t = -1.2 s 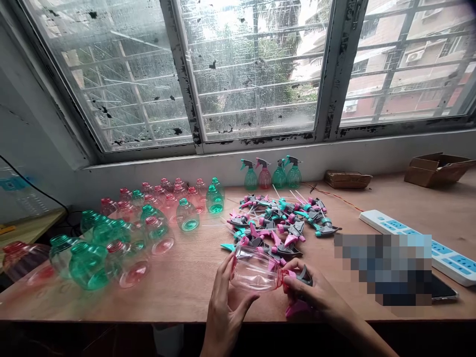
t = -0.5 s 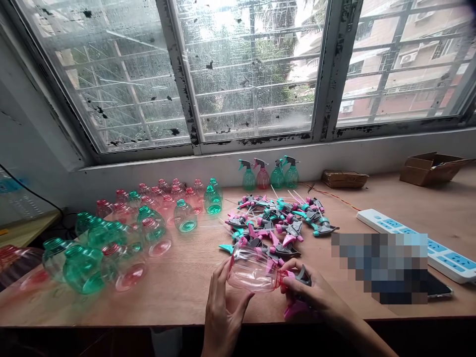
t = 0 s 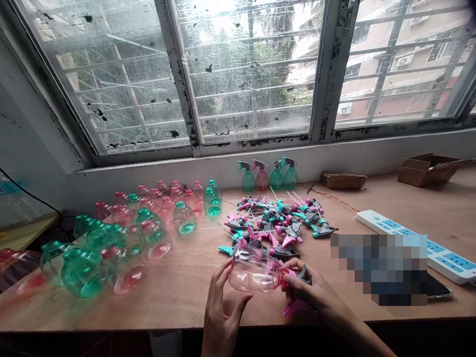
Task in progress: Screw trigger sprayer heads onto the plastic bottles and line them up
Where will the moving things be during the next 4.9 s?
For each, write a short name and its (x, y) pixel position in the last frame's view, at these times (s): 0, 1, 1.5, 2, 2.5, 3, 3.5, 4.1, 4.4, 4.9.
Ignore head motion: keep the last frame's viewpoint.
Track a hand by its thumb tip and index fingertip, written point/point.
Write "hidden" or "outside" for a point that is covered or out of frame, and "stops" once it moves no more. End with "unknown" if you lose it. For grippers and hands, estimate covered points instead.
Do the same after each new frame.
right hand: (285, 275)/(285, 276) (283, 279)/(284, 276) (283, 278)/(284, 279) (279, 285)/(281, 281) (280, 287)/(282, 281) (281, 284)/(283, 279) stops

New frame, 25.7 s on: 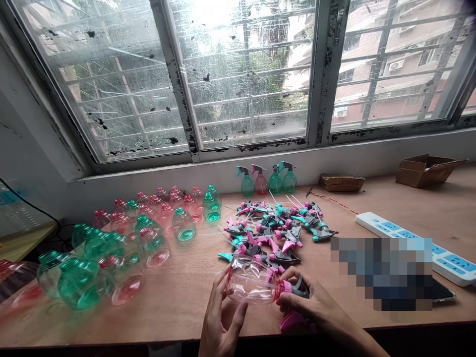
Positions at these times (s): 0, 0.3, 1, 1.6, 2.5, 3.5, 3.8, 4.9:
clear pink plastic bottle: (251, 281) (250, 279) (246, 290) (243, 289) (243, 292) (249, 301) (250, 301) (255, 298)
pink and grey trigger sprayer head: (295, 297) (294, 297) (293, 295) (287, 286) (285, 284) (290, 283) (290, 283) (295, 279)
left hand: (240, 297)/(232, 270) (238, 296)/(228, 269) (230, 294)/(222, 277) (226, 287)/(213, 264) (230, 292)/(219, 269) (253, 323)/(234, 275) (257, 324)/(235, 275) (261, 319)/(239, 276)
right hand: (279, 294)/(284, 287) (279, 296)/(280, 286) (281, 308)/(272, 283) (283, 286)/(275, 276) (290, 272)/(291, 288) (292, 266)/(287, 279) (291, 265)/(287, 277) (295, 261)/(293, 270)

